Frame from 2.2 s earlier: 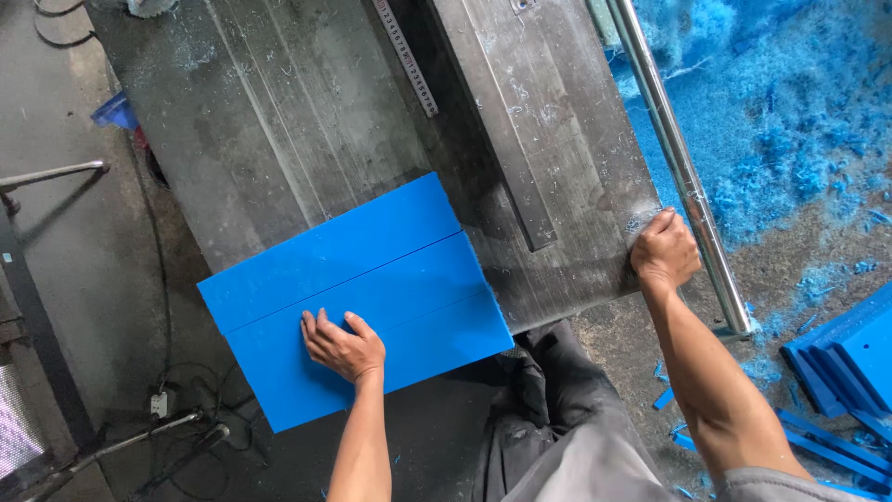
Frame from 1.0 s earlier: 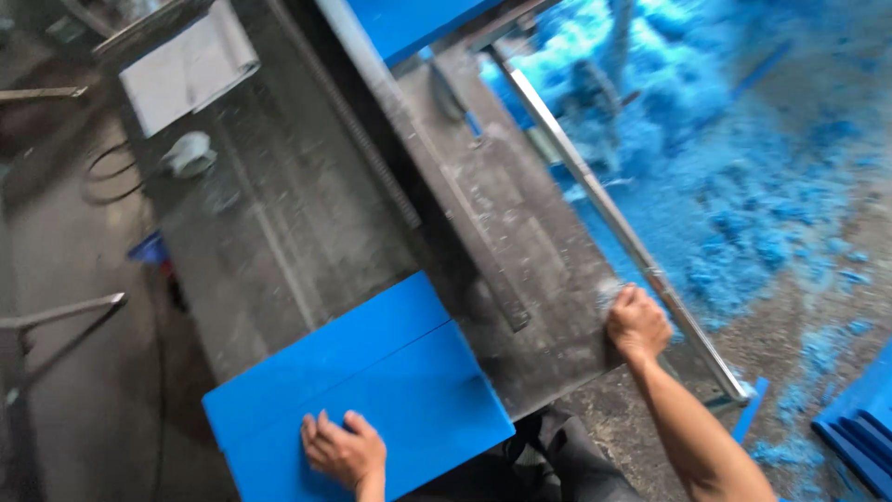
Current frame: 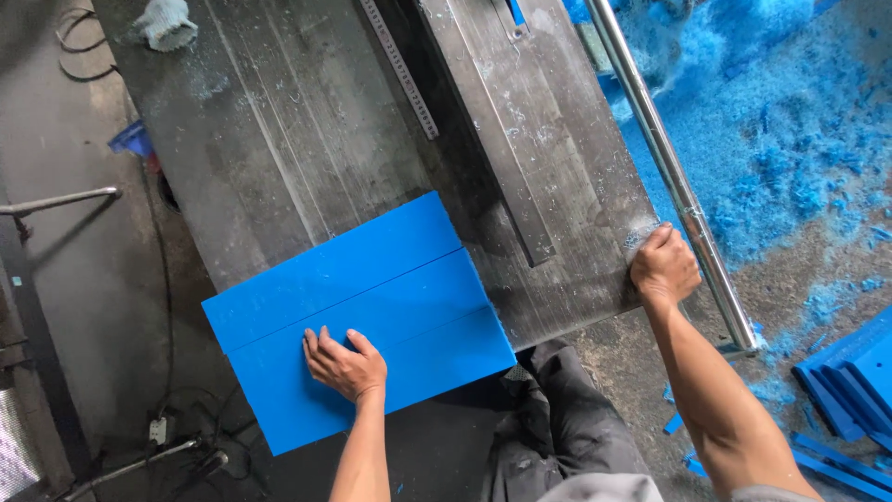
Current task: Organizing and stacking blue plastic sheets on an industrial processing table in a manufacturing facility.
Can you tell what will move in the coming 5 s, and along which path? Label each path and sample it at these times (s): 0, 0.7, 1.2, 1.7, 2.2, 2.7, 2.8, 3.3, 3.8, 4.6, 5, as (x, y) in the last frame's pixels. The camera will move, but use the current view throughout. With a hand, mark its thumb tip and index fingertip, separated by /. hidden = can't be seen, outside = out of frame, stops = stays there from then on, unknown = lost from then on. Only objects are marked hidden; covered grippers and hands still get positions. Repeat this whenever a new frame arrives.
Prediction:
right hand: (666, 224)/(664, 239) (667, 224)/(666, 240) (668, 225)/(669, 238) (668, 224)/(667, 241) (668, 224)/(666, 238) (667, 223)/(664, 240) (667, 223)/(665, 240) (668, 223)/(664, 239) (668, 222)/(665, 235) (517, 92)/(506, 81) (488, 100)/(489, 73)

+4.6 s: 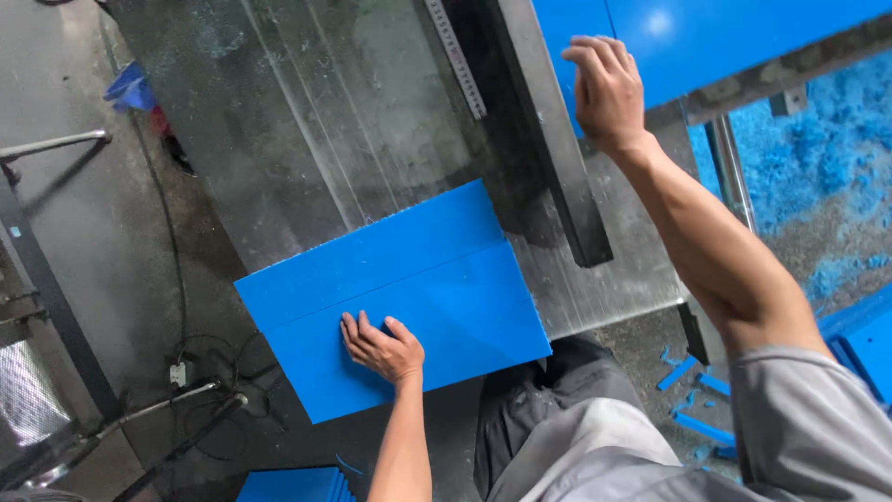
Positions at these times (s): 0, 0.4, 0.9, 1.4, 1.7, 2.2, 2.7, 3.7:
blue plastic strip: (573, 42) (582, 46) (579, 42) (590, 82) (616, 161) (636, 226) (692, 435) (386, 388)
left hand: (386, 317)/(361, 312) (388, 319)/(362, 313) (390, 313)/(364, 307) (391, 314)/(366, 309) (392, 313)/(366, 307) (392, 314)/(367, 310) (391, 330)/(361, 329) (360, 394)/(386, 357)
right hand: (582, 71)/(572, 59) (546, 76)/(551, 45) (562, 100)/(564, 72) (585, 164)/(582, 135) (618, 257)/(612, 230) (599, 292)/(658, 243) outside/(733, 455) (442, 398)/(385, 375)

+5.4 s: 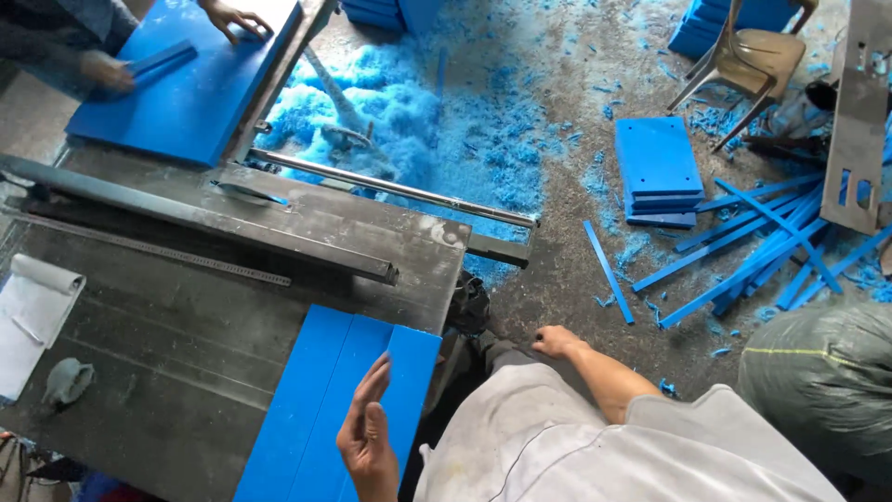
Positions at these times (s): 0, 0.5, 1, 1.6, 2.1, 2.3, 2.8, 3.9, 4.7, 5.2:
left hand: (366, 395)/(369, 368) (700, 434)/(719, 413) (871, 115)/(785, 106) (372, 430)/(366, 424) (373, 440)/(362, 447) (370, 449)/(359, 457) (370, 462)/(345, 476) (331, 452)/(319, 485) stops
right hand: (532, 346)/(536, 336) (543, 367)/(543, 362) (515, 333)/(515, 326) (524, 330)/(525, 325) (496, 321)/(495, 316) (509, 322)/(509, 318) (521, 314)/(520, 310) (414, 224)/(418, 211) stops

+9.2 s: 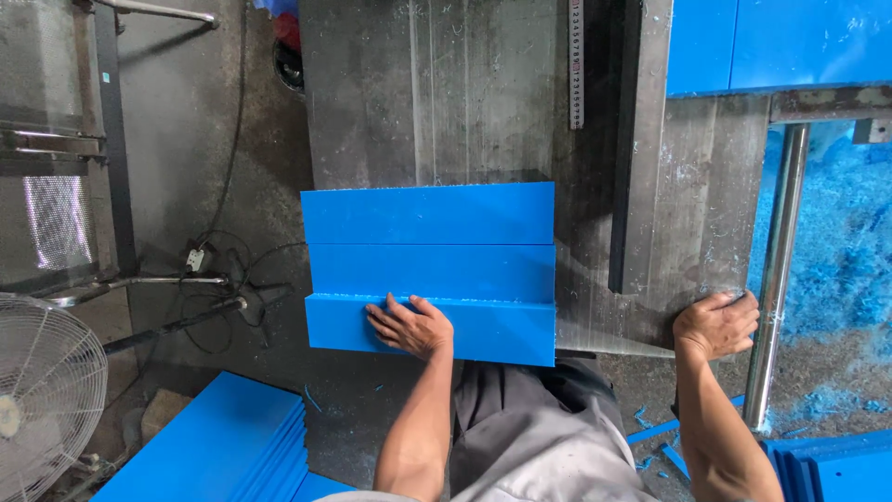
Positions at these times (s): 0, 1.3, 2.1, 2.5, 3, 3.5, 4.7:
blue plastic strip: (701, 46) (701, 46) (703, 118) (699, 135) (680, 235) (655, 292) (378, 250)
right hand: (725, 293)/(746, 294) (708, 267)/(726, 239) (669, 143)/(672, 111) (660, 180)/(663, 148) (647, 307)/(651, 281) (615, 328)/(682, 295) (427, 273)/(396, 232)

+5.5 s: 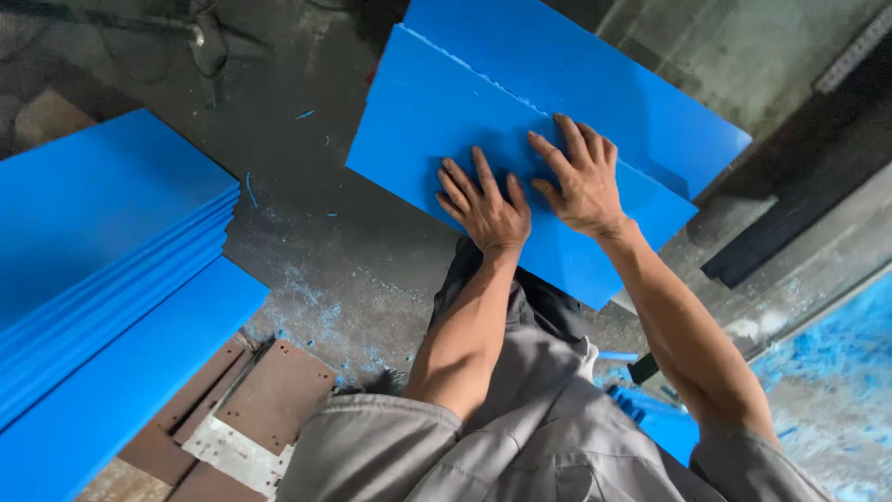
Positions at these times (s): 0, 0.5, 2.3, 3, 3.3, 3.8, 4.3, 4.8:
blue plastic strip: (537, 151) (562, 151) stops
left hand: (514, 175)/(478, 150) (512, 173)/(477, 146) (531, 172)/(494, 149) (531, 169)/(495, 142) stops
right hand: (534, 186)/(534, 136) (697, 316)/(703, 304) (784, 241)/(799, 259) (786, 317)/(781, 326) stops

